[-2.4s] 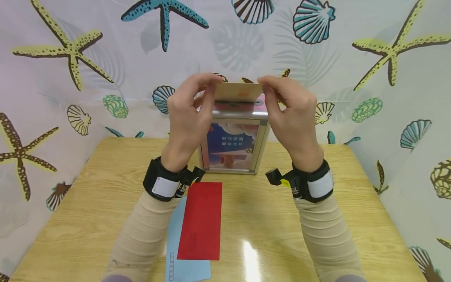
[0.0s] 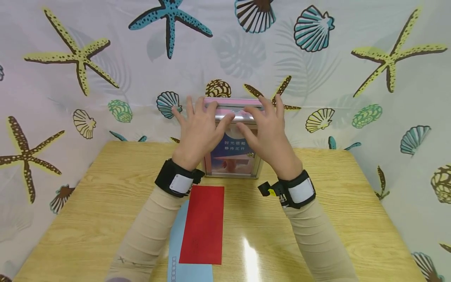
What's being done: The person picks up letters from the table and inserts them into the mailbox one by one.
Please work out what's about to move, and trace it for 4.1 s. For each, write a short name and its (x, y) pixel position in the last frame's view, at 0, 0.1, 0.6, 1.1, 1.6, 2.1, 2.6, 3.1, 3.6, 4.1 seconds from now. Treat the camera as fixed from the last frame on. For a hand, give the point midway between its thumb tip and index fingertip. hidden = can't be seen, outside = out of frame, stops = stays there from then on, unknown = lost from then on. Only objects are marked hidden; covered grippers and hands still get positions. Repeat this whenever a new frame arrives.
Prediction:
left hand: (225, 111) (223, 111) (212, 127) (207, 182) (195, 198) (199, 206) (198, 213) (197, 214) (201, 195) (213, 178)
right hand: (242, 119) (241, 123) (239, 158) (235, 179) (227, 188) (225, 189) (220, 191) (222, 193) (226, 193) (229, 185)

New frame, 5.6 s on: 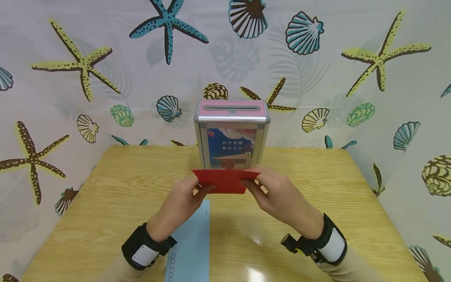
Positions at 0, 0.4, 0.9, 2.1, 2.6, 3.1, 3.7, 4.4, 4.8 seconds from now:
red envelope: (225, 181) (229, 159) (239, 133) (236, 100) (233, 99) (233, 102) (235, 103) (231, 105) hidden
left hand: (217, 180) (219, 160) (224, 129) (223, 98) (223, 99) (225, 92) (227, 99) (227, 109) (227, 115)
right hand: (242, 179) (251, 161) (258, 126) (255, 97) (253, 97) (252, 100) (252, 103) (238, 112) (234, 116)

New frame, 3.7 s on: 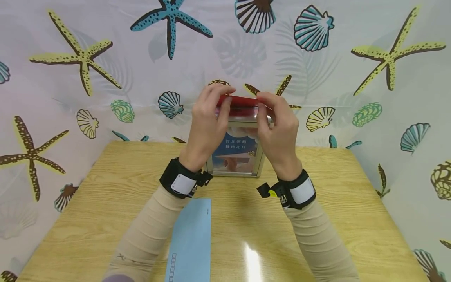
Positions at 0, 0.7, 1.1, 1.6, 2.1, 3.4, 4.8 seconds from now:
light blue envelope: (191, 239) (191, 239) (191, 239) (191, 239) (191, 239) (213, 238) (242, 245)
left hand: (233, 96) (231, 107) (231, 113) (229, 111) (226, 155) (208, 208) (242, 215)
right hand: (258, 102) (243, 110) (239, 114) (230, 138) (225, 174) (259, 210) (244, 205)

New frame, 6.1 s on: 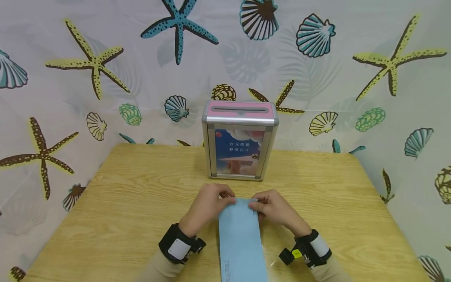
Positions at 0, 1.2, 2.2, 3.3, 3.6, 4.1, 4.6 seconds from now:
light blue envelope: (241, 240) (246, 187) (246, 108) (242, 99) (243, 99) (243, 103) (240, 108)
left hand: (238, 196) (231, 203) (228, 109) (232, 98) (231, 96) (231, 101) (232, 111)
right hand: (248, 204) (268, 166) (269, 109) (258, 93) (255, 93) (255, 100) (250, 107)

